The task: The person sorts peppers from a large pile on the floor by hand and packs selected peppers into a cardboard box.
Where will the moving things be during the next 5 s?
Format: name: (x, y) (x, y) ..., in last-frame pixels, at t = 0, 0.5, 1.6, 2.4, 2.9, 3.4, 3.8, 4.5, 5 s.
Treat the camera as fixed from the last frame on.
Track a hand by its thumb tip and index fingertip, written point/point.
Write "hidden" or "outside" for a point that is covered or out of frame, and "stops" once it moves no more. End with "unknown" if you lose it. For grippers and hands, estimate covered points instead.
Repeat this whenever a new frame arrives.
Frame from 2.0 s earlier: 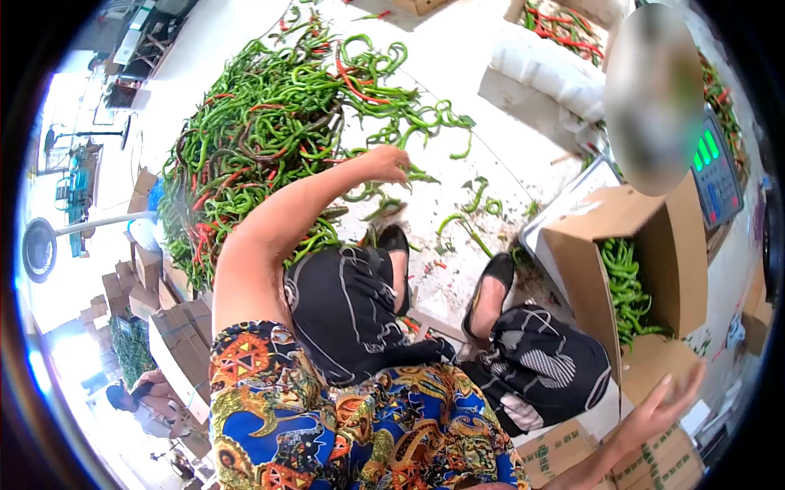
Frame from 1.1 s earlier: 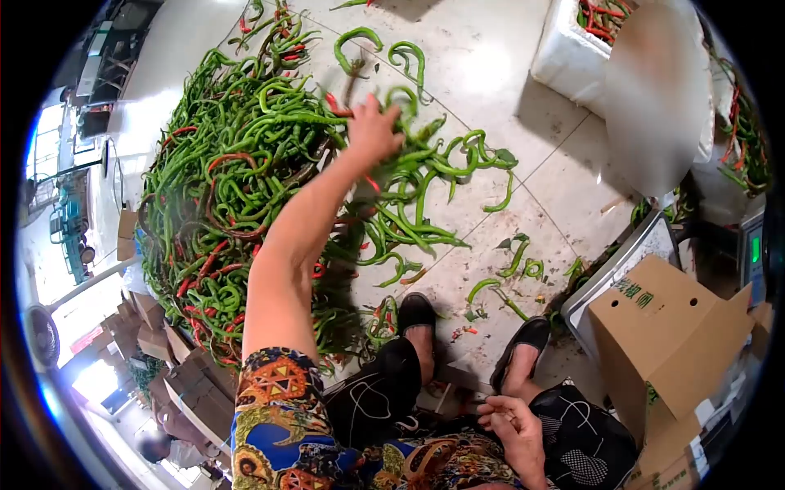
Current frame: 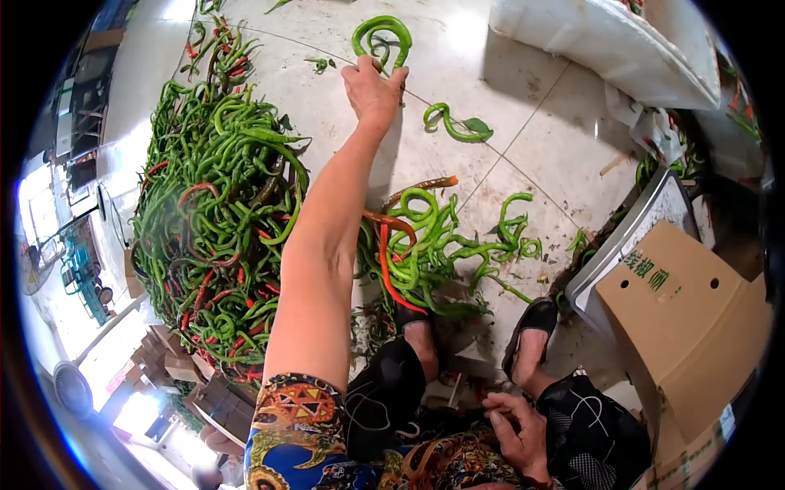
bunch of curly green peppers: (383, 34) (463, 169) (528, 385) (523, 361) (532, 359) (518, 362) (513, 359) (508, 359) (505, 360)
curved reddish-brown pepper: (390, 222) (390, 222) (390, 222) (390, 222) (390, 222) (390, 222) (362, 212) (360, 247) (383, 274)
left hand: (397, 70)/(375, 66) (445, 220)/(441, 210) (441, 281)/(446, 280) (463, 256)/(467, 250) (479, 295)/(483, 274) (423, 259)/(414, 258) (417, 255)/(398, 245) (338, 232)/(353, 229) (363, 263)/(385, 251)
right hand: (494, 412)/(495, 394) (511, 439)/(504, 404) (536, 391)/(525, 364) (517, 359)/(517, 347) (534, 353)/(539, 341) (525, 354)/(526, 342) (513, 356)/(519, 338) (507, 357)/(514, 337) (504, 358)/(509, 339)

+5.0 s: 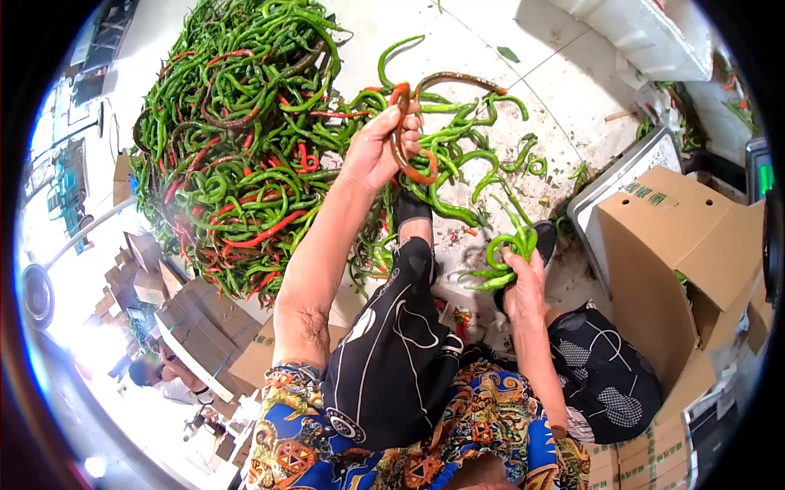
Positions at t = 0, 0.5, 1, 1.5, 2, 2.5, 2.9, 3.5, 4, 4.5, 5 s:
dark brown pepper with orange tip: (456, 78) (456, 78) (456, 78) (475, 65) (524, 164) (524, 164) (524, 164) (524, 164) (527, 196) hidden hidden
long red pepper: (394, 147) (394, 147) (394, 147) (394, 147) (394, 147) (384, 143) (349, 122) (437, 52) (535, 133) hidden hidden

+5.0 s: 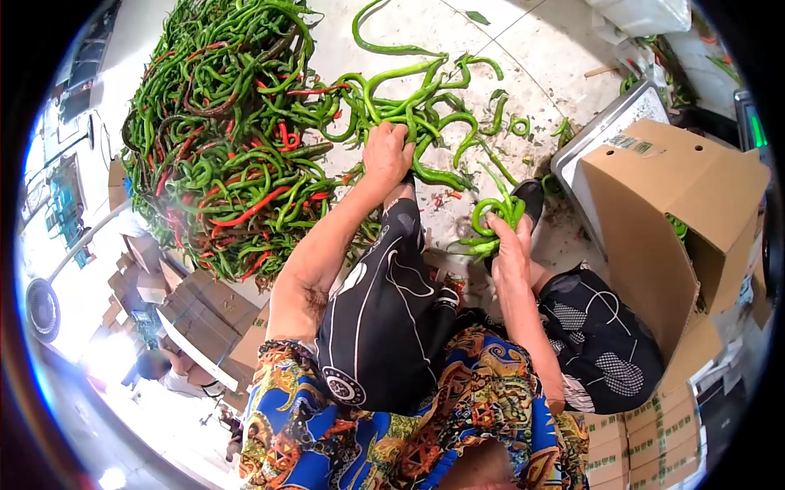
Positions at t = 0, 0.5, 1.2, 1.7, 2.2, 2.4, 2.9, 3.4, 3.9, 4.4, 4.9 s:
bunch of curly green peppers: (495, 222) (489, 215) (515, 198) (609, 317) hidden hidden hidden hidden hidden hidden hidden
bunch of long green peppers: hidden hidden hidden hidden hidden hidden (482, 211) (488, 230) (485, 224) (484, 226) (488, 213)
left hand: (411, 147)/(404, 135) (464, 167)/(467, 163) (457, 167)/(471, 166) (528, 224)/(537, 199) (380, 176)/(383, 168) (390, 179)/(391, 170) (451, 222)/(455, 209) (438, 182)/(437, 173) (458, 213)/(463, 205) (432, 193)/(434, 187) (455, 149)/(451, 133)
right hand: (492, 215)/(500, 207) (492, 208)/(497, 196) (504, 205)/(519, 186) (587, 338)/(613, 297) (682, 324)/(705, 306) (530, 328)/(534, 308) (472, 218)/(463, 209) (484, 210)/(482, 212) (492, 202)/(488, 202) (481, 213)/(480, 213) (489, 209)/(491, 200)

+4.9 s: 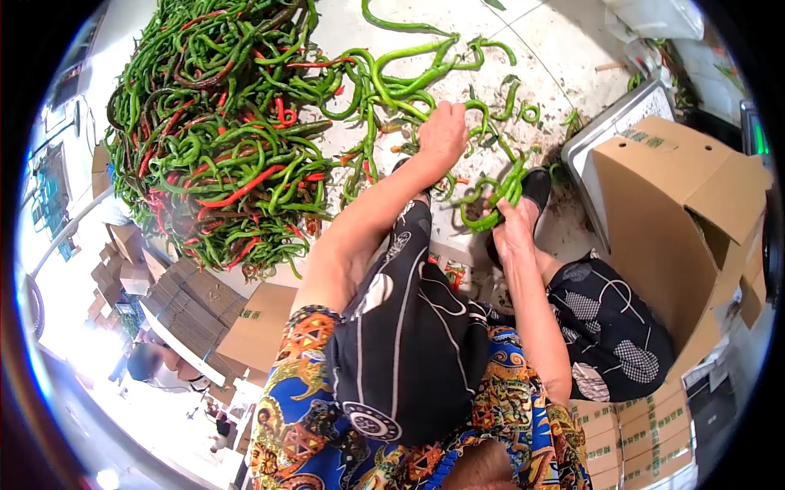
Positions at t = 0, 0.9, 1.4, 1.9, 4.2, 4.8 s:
bunch of long green peppers: (497, 200) (499, 194) (499, 196) (530, 183) hidden (492, 209)
hook-shaped green pepper: (392, 24) (392, 24) (392, 24) (392, 24) (392, 24) (333, 1)
left hand: (465, 131)/(462, 115) (395, 37)/(400, 23) (338, 0)/outside (509, 216)/(519, 194) unknown

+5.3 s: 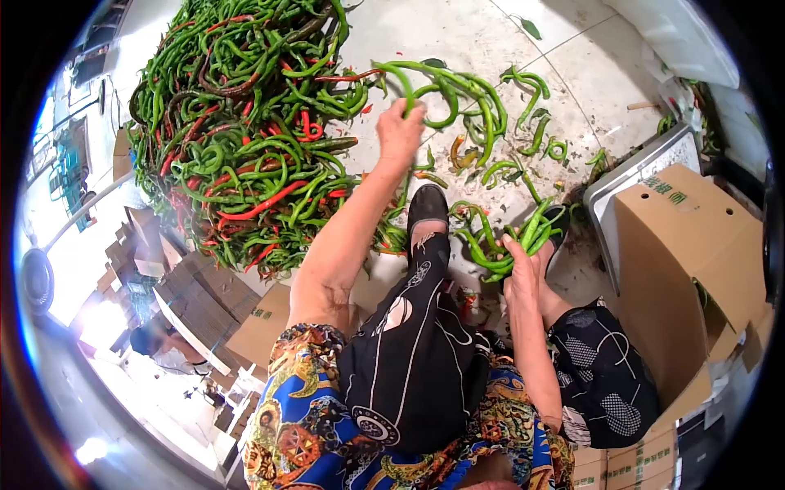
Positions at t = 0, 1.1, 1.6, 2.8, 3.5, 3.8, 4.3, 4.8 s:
bunch of long green peppers: (509, 243) (508, 241) (508, 241) (610, 262) (682, 351) (658, 384) (650, 414) (651, 436)
left hand: (423, 111)/(421, 111) (404, 67)/(401, 56) (393, 76)/(395, 68) (539, 296)/(605, 297) (568, 456)/(602, 459) outside/(645, 442) outside (589, 470)/(606, 436)
right hand: (508, 240)/(518, 229) (511, 241)/(514, 232) (509, 241)/(510, 237) (614, 291)/(613, 254) (662, 385)/(681, 347) (643, 438)/(668, 401) (641, 463)/(669, 429) (631, 474)/(664, 456)

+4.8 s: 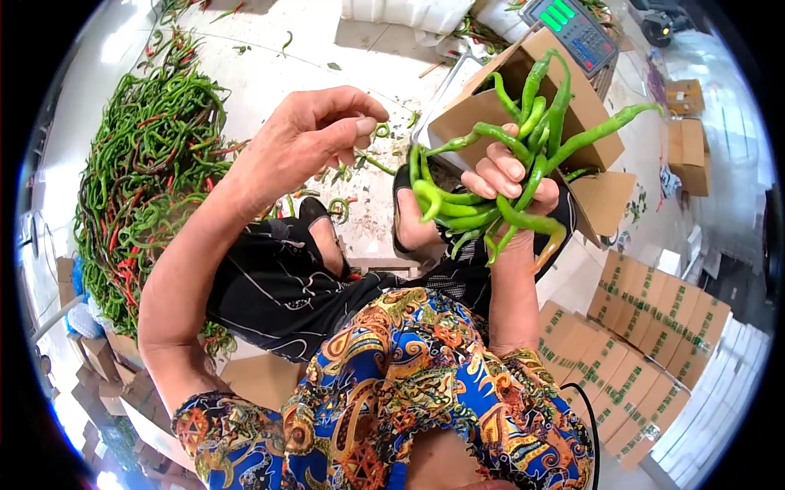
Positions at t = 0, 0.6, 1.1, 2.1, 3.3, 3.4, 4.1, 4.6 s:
bunch of long green peppers: (521, 159) (601, 159) (654, 153) (557, 177) hidden hidden hidden hidden
thin straight green pepper: (380, 165) (380, 165) (380, 165) (380, 165) (380, 165) (380, 165) (380, 165) (365, 153)
left hand: (374, 126)/(383, 123) (375, 109)/(382, 114) (388, 112)/(392, 114) (436, 123)/(481, 95) (405, 103)/(425, 80) (331, 96)/(338, 76) (328, 192)/(329, 181) (282, 158)/(277, 152)
right hand: (545, 190)/(511, 122) (633, 190)/(605, 108) (669, 167)/(666, 129) (608, 228)/(622, 214) (575, 195)/(579, 172) (559, 191)/(558, 173) (366, 190)/(370, 168) (368, 158)/(373, 152)

